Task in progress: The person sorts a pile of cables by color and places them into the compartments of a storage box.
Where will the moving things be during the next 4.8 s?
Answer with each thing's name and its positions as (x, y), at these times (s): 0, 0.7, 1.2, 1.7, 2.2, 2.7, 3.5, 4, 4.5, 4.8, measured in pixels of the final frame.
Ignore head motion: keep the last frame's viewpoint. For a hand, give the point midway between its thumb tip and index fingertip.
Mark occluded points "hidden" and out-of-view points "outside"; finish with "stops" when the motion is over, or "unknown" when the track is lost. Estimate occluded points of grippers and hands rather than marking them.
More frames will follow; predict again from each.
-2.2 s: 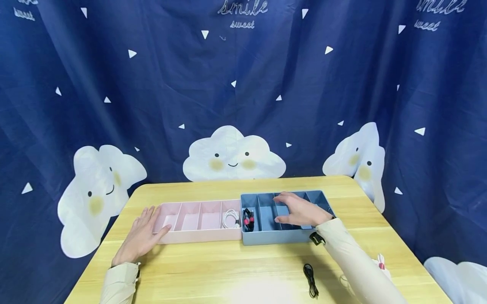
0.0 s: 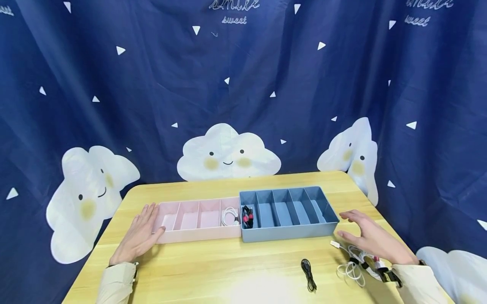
right hand: (339, 226) (357, 240) (361, 252) (363, 257) (362, 259) (364, 261) stops

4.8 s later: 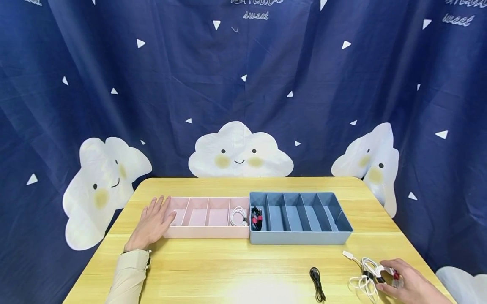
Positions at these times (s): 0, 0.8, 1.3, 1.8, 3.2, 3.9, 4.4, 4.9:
small white coiled cable with black tie: (382, 273) (383, 271) (383, 269) (380, 264) (363, 245) (345, 234) (338, 231) (332, 228)
white coiled cable with red tie: (396, 276) (396, 274) (396, 272) (392, 266) (374, 246) (357, 235) (349, 231) (343, 228)
right hand: (379, 280) (379, 277) (379, 273) (376, 267) (357, 249) (340, 238) (332, 235) (327, 232)

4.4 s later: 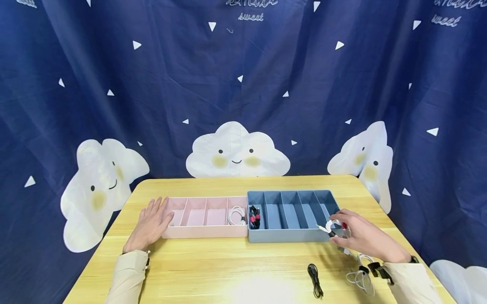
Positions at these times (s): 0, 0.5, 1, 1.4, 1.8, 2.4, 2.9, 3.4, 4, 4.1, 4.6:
small white coiled cable with black tie: (334, 227) (328, 225) (321, 220) (316, 218) (307, 213) (292, 206) (282, 203) (272, 200) (257, 199) (254, 198) (242, 202)
white coiled cable with red tie: (345, 227) (339, 224) (331, 219) (326, 217) (316, 212) (302, 204) (292, 201) (281, 198) (266, 196) (264, 196) (250, 198)
right hand: (328, 231) (323, 229) (316, 223) (311, 222) (301, 217) (287, 210) (277, 207) (267, 204) (252, 203) (249, 203) (237, 204)

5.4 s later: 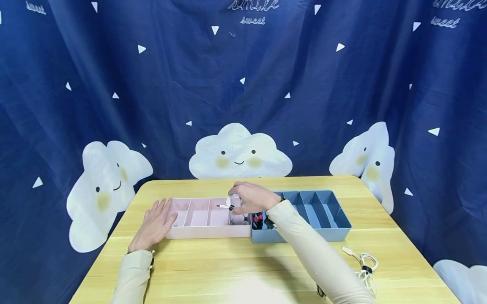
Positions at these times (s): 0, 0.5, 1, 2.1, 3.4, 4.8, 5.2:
small white coiled cable with black tie: (233, 203) (226, 204) (222, 206) (216, 209) (215, 211) stops
right hand: (228, 205) (221, 207) (217, 208) (211, 216) (209, 216) (210, 214) (213, 211)

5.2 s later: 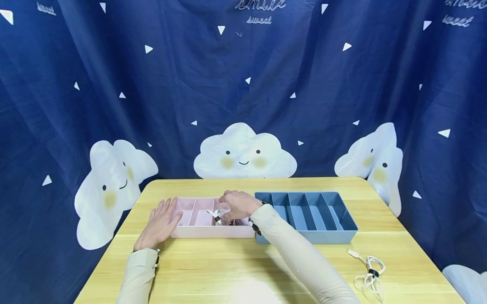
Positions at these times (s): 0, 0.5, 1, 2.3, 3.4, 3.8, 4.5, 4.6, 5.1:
small white coiled cable with black tie: (221, 215) (221, 215) (220, 214) (218, 209) (212, 203) (211, 203) (206, 205) stops
right hand: (218, 211) (220, 212) (216, 217) (215, 216) (211, 211) (208, 208) (205, 212) stops

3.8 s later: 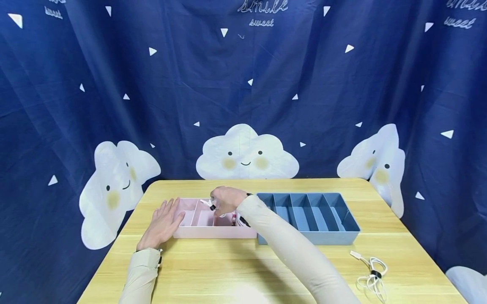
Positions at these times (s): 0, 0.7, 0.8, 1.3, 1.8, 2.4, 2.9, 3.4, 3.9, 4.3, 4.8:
small white coiled cable with black tie: (213, 203) (208, 205) (208, 205) (205, 208) (204, 210) (201, 205) (200, 207) (202, 208) (204, 210) (206, 216) (206, 217)
right hand: (211, 209) (208, 212) (207, 213) (205, 214) (202, 213) (198, 207) (197, 207) (198, 205) (204, 208) (204, 204) (207, 202)

